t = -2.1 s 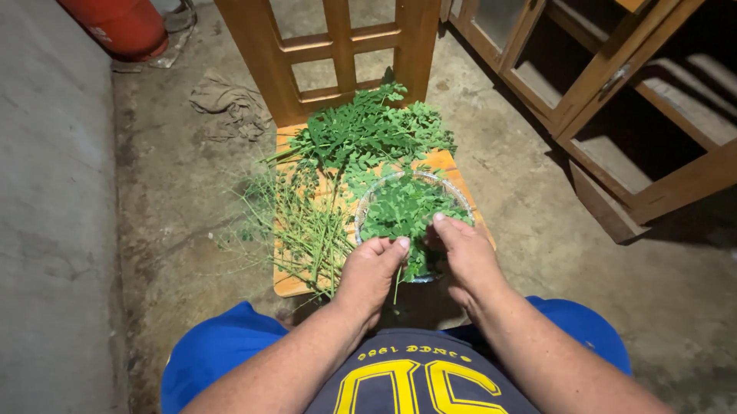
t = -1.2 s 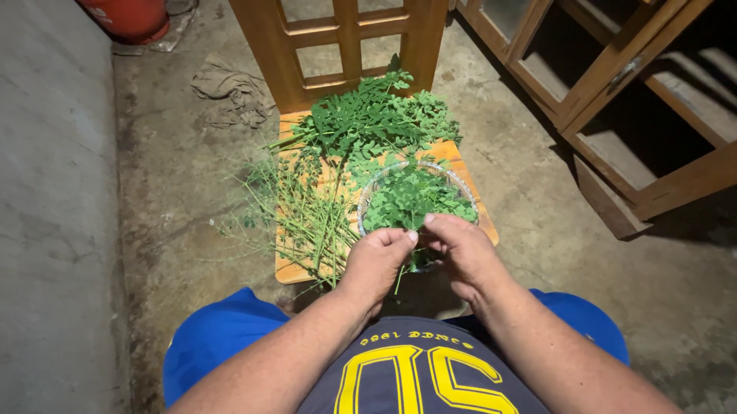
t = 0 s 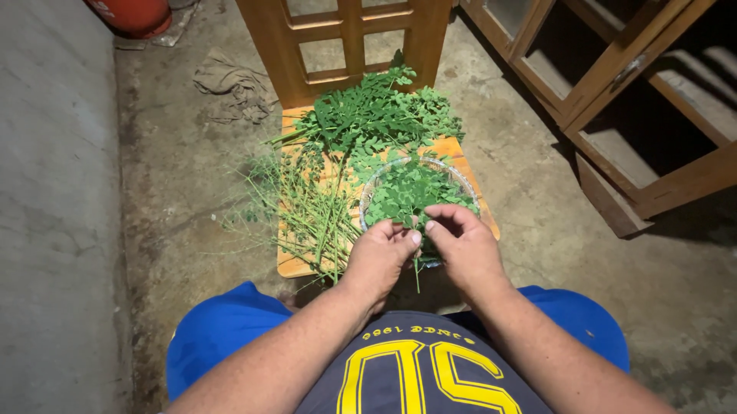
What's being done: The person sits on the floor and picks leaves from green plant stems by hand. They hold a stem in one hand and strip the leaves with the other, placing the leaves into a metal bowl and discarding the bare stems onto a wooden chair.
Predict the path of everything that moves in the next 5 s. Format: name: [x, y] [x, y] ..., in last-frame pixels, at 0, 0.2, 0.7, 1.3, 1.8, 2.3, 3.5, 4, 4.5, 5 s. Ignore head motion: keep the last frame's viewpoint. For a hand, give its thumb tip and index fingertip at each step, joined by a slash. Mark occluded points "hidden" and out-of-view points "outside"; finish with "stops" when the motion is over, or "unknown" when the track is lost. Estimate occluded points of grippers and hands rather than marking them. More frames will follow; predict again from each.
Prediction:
left hand: [419, 236]/[420, 229] [415, 233]/[406, 218] [417, 236]/[406, 220] [417, 239]/[411, 221] [419, 238]/[419, 232] [416, 233]/[418, 236] [410, 229]/[413, 231] [413, 230]/[416, 233] stops
right hand: [429, 226]/[428, 214] [430, 227]/[429, 218] [426, 225]/[424, 231] [432, 221]/[432, 228] [433, 222]/[433, 230] [444, 213]/[441, 217] [449, 207]/[442, 216] [445, 204]/[437, 204] [435, 214]/[433, 220] [420, 225]/[417, 225]

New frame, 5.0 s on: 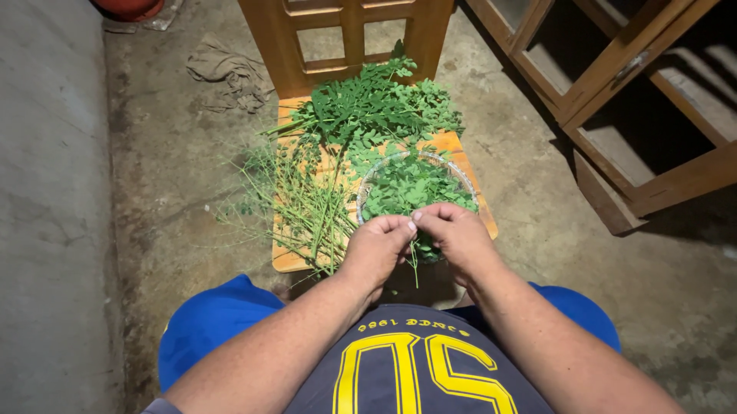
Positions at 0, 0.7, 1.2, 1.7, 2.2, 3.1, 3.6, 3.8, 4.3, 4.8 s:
small leafy green sprig: [413, 219] [414, 220] [413, 220] [413, 223] [417, 222] [403, 214] [398, 208] [397, 217] [413, 230] [413, 231]
left hand: [414, 226]/[417, 228] [416, 228]/[417, 231] [414, 229]/[414, 234] [415, 231]/[415, 235] [418, 233]/[418, 235] [398, 215]/[406, 213] [398, 205]/[402, 203] [398, 206]/[402, 208] [414, 227]/[416, 231] [414, 224]/[414, 231]
right hand: [418, 217]/[415, 218] [424, 208]/[425, 217] [435, 203]/[433, 212] [445, 200]/[441, 202] [433, 211]/[431, 214] [406, 238]/[404, 238] [398, 254]/[402, 260] [408, 241]/[407, 232] [427, 211]/[428, 221] [427, 218]/[424, 222]

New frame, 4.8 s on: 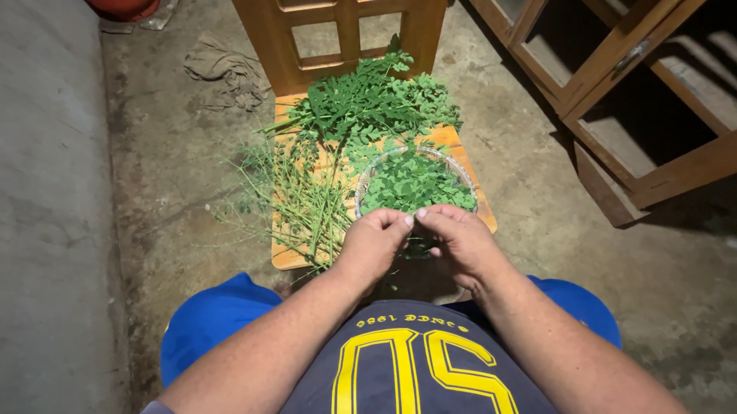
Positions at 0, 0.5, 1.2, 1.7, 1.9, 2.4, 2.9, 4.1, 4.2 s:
small leafy green sprig: [410, 228] [400, 236] [400, 232] [409, 233] [409, 234] [407, 249] [404, 243] [375, 242] [357, 225]
left hand: [411, 221]/[412, 227] [403, 213]/[406, 218] [402, 213]/[406, 216] [415, 225]/[416, 230] [412, 226]/[413, 231] [411, 224]/[414, 230] [412, 221]/[413, 230] [378, 216]/[378, 215] [359, 200]/[358, 198]
right hand: [424, 215]/[421, 218] [438, 200]/[433, 200] [426, 207]/[425, 207] [423, 201]/[425, 211] [437, 197]/[437, 205] [427, 205]/[427, 211] [442, 190]/[448, 201] [435, 194]/[434, 196] [435, 200]/[433, 194]

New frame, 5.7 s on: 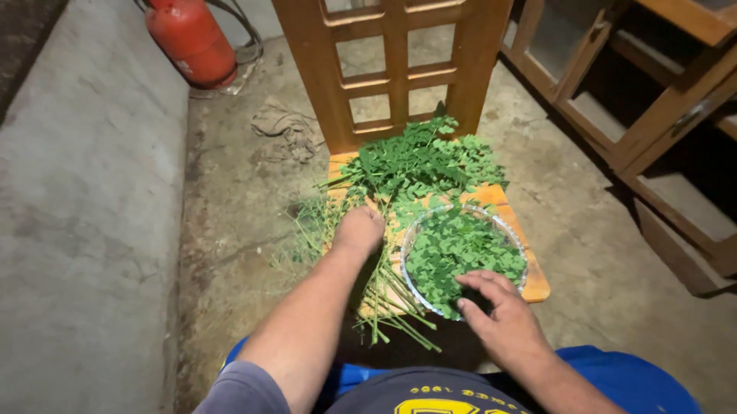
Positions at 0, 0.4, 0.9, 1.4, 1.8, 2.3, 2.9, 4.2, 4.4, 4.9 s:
large leafy green branch: [401, 161] [391, 122] [479, 168] [445, 173] [414, 137] [418, 148] stops
leafy green side sprig: hidden hidden [529, 158] [615, 232] [515, 239] [496, 231] [437, 234] [448, 230] stops
left hand: [377, 220]/[377, 225] [384, 181]/[385, 171] [454, 249]/[464, 243] [438, 234]/[445, 227] [381, 198]/[383, 192] [470, 257]/[478, 256] [468, 276]/[475, 276] [453, 278]/[458, 281] stops
right hand: [462, 304]/[460, 279] [464, 297]/[461, 274] [480, 218]/[476, 225] [486, 245]/[484, 244] [481, 278]/[476, 281] [478, 276]/[474, 274] [475, 283]/[483, 285] [490, 259]/[484, 264] [478, 258]/[484, 238] [477, 262]/[471, 268]

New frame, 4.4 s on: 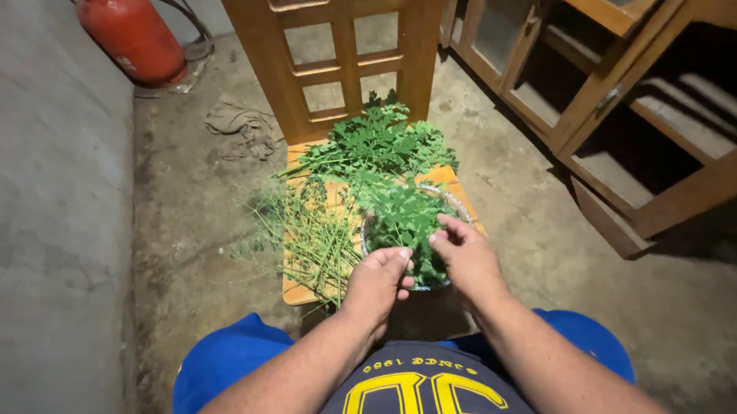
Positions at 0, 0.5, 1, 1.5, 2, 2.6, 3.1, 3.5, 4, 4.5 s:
leafy green side sprig: [401, 213] [403, 210] [405, 211] [401, 213] [410, 212] [426, 227] [422, 222] [397, 225] [401, 223] [406, 223]
left hand: [407, 252]/[412, 257] [407, 255]/[413, 259] [408, 258]/[415, 261] [408, 257]/[414, 261] [409, 263]/[414, 268] [411, 262]/[417, 266] [413, 264]/[419, 268] [410, 261]/[412, 263] [412, 267]/[413, 267] [415, 267]/[415, 268]
right hand: [430, 234]/[434, 216] [430, 239]/[425, 245] [434, 231]/[430, 242] [451, 232]/[436, 242] [453, 224]/[452, 233] [442, 234]/[439, 239] [425, 241]/[428, 247] [419, 255]/[418, 242] [418, 252]/[415, 254] [442, 236]/[430, 248]

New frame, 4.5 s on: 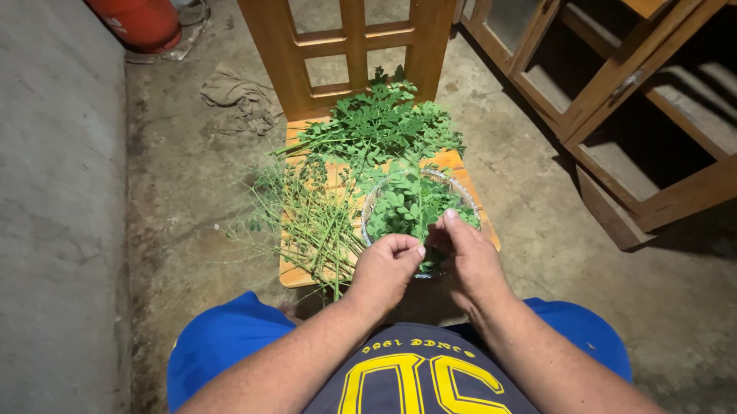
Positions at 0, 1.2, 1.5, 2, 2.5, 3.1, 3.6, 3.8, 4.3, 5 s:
leafy green side sprig: [417, 204] [422, 202] [415, 205] [407, 198] [386, 199] [416, 199] [417, 199] [421, 203] stops
left hand: [423, 249]/[423, 250] [422, 249]/[422, 251] [413, 241]/[418, 241] [403, 232]/[409, 223] [405, 228]/[407, 236] [416, 241]/[419, 246] [418, 242]/[416, 253] [419, 243]/[420, 250] stops
right hand: [453, 219]/[441, 230] [449, 221]/[445, 226] [425, 242]/[422, 243] [417, 250]/[417, 254] [412, 259]/[412, 257] [428, 234]/[427, 239] [444, 227]/[440, 228] [442, 225]/[437, 236] [454, 222]/[443, 231] [449, 220]/[439, 217]

